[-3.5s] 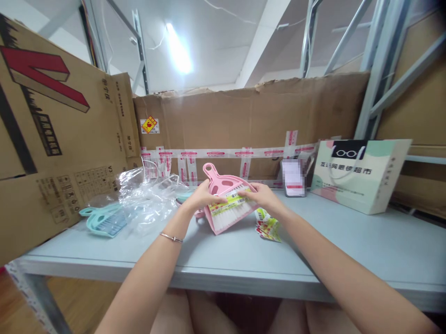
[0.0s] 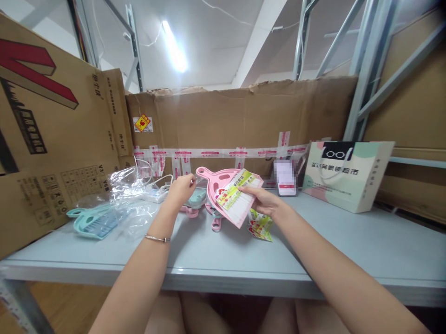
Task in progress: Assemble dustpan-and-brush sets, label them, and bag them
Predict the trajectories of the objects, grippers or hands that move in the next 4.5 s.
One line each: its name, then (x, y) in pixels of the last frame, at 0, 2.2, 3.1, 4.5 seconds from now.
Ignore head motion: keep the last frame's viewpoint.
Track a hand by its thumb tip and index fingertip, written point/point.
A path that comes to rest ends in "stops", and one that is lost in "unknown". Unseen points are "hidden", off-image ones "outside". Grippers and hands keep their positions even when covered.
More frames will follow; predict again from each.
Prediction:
pink dustpan-and-brush set with label: (230, 194) hidden (233, 192) (239, 219)
clear plastic bag: (198, 192) (202, 193) (222, 178) (236, 210)
left hand: (192, 184)/(195, 185) (217, 191)/(218, 192) (216, 191)/(216, 197) (235, 231)/(221, 215)

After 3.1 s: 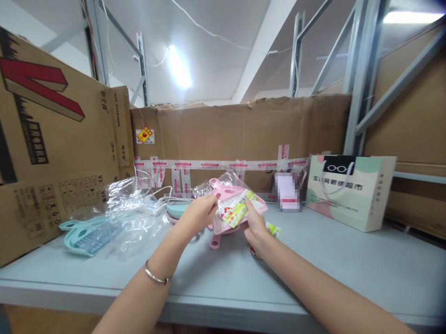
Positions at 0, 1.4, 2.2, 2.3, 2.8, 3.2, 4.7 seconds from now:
pink dustpan-and-brush set with label: (233, 206) (239, 237) (221, 233) (219, 230) (218, 202) (217, 207) (214, 210)
clear plastic bag: (222, 192) (236, 227) (221, 230) (219, 226) (218, 198) (217, 204) (214, 215)
left hand: (215, 206)/(215, 212) (234, 252)/(220, 231) (216, 243)/(198, 223) (210, 242)/(194, 222) (210, 216)/(207, 209) (210, 207)/(209, 209) (199, 205)/(197, 200)
right hand: (244, 200)/(244, 198) (257, 228)/(251, 226) (233, 243)/(233, 235) (248, 246)/(254, 256) (234, 219)/(232, 207) (231, 214)/(230, 208) (229, 225)/(224, 210)

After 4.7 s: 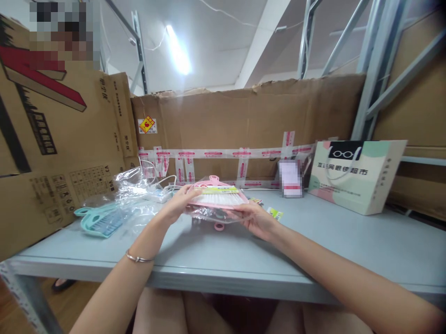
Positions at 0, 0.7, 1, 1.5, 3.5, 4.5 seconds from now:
pink dustpan-and-brush set with label: (219, 195) (225, 196) (224, 197) (225, 192) hidden (349, 221)
clear plastic bag: (219, 199) (225, 204) (226, 204) (226, 193) hidden (352, 223)
mint green dustpan: (187, 195) (187, 195) (187, 195) (187, 195) (187, 195) (197, 195)
left hand: (204, 190)/(201, 186) (206, 214)/(206, 197) (207, 214)/(203, 195) (208, 204)/(209, 205) (207, 196)/(205, 188) (187, 204)/(196, 198)
right hand: (233, 207)/(228, 194) (255, 211)/(245, 185) (251, 251)/(242, 195) (244, 211)/(238, 212) unknown

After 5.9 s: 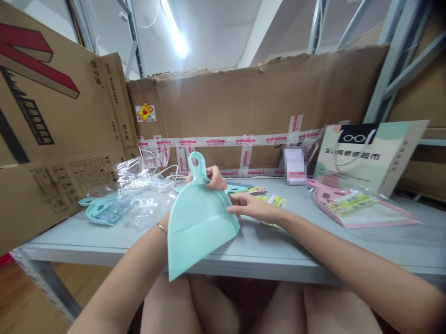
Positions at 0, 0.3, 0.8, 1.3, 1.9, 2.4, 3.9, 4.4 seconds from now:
mint green dustpan: (199, 221) (232, 200) (237, 216) (236, 221) (234, 216) (230, 206) (239, 209) (243, 212)
mint green hand brush: (236, 188) hidden hidden hidden (249, 175) (254, 177) (236, 200) (240, 202)
yellow-green paper label: (256, 190) hidden hidden hidden hidden (271, 182) (284, 166) hidden
left hand: (207, 172)/(213, 184) (207, 156)/(230, 168) (230, 189)/(233, 185) (232, 197)/(235, 191) (230, 190)/(233, 188) (225, 184)/(222, 183) (233, 191)/(232, 186) (235, 192)/(236, 183)
right hand: (228, 209)/(222, 207) (250, 187)/(245, 184) (244, 188)/(243, 180) (245, 195)/(238, 191) (263, 174)/(260, 173) (274, 166)/(275, 168) (298, 156)/(301, 157) (243, 183)/(241, 179)

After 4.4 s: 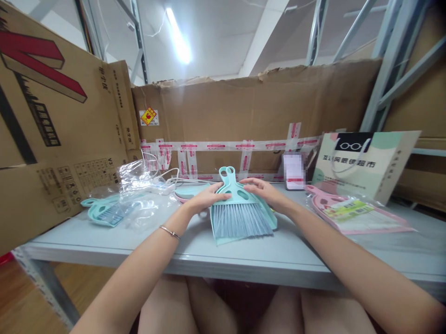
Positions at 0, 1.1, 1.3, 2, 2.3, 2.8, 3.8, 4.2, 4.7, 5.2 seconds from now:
mint green dustpan: (242, 216) (247, 224) (247, 224) (243, 220) (239, 212) (233, 204) (231, 199) (227, 194) (226, 194) (227, 190)
mint green hand brush: (238, 206) (242, 213) (243, 213) (240, 210) (236, 204) (229, 196) (226, 190) (224, 187) stops
yellow-green paper label: hidden hidden hidden (254, 176) (254, 165) (240, 183) (238, 198) (240, 200) (233, 206) (236, 191)
left hand: (234, 196)/(235, 187) (238, 193)/(240, 199) (238, 193)/(239, 202) (236, 191)/(234, 200) (229, 187)/(229, 194) (221, 181)/(222, 185) (219, 178)/(220, 182) (213, 173)/(212, 179) (214, 174)/(213, 181) (213, 172)/(213, 176)
right hand: (242, 187)/(240, 184) (237, 185)/(238, 190) (238, 188)/(238, 189) (253, 171)/(253, 173) (258, 170)/(258, 159) (242, 191)/(248, 182) (242, 186)/(245, 186) (248, 190)/(247, 193) (237, 195)/(239, 195) (242, 183)/(252, 189)

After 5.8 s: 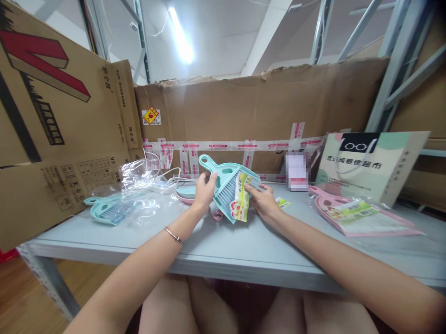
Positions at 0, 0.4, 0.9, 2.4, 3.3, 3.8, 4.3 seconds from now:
mint green dustpan: (233, 191) (239, 194) (241, 191) (252, 181) (252, 180) (248, 186) (241, 201)
mint green hand brush: (228, 186) (232, 187) (233, 184) (247, 174) (248, 174) (243, 180) (236, 196)
yellow-green paper label: (242, 197) (242, 193) (241, 189) (255, 179) (258, 178) (256, 181) (245, 193)
clear plastic bag: hidden hidden hidden (191, 163) (192, 166) (193, 185) (201, 189)
left hand: (217, 172)/(216, 174) (231, 181)/(221, 181) (237, 192)/(216, 174) (182, 165)/(180, 162) (175, 168)/(175, 170) (183, 179)/(188, 176) (192, 179)/(196, 176)
right hand: (244, 184)/(257, 185) (247, 184)/(251, 184) (247, 183)/(250, 180) (259, 179)/(268, 176) (262, 178)/(268, 173) (258, 182)/(261, 177) (246, 193)/(243, 189)

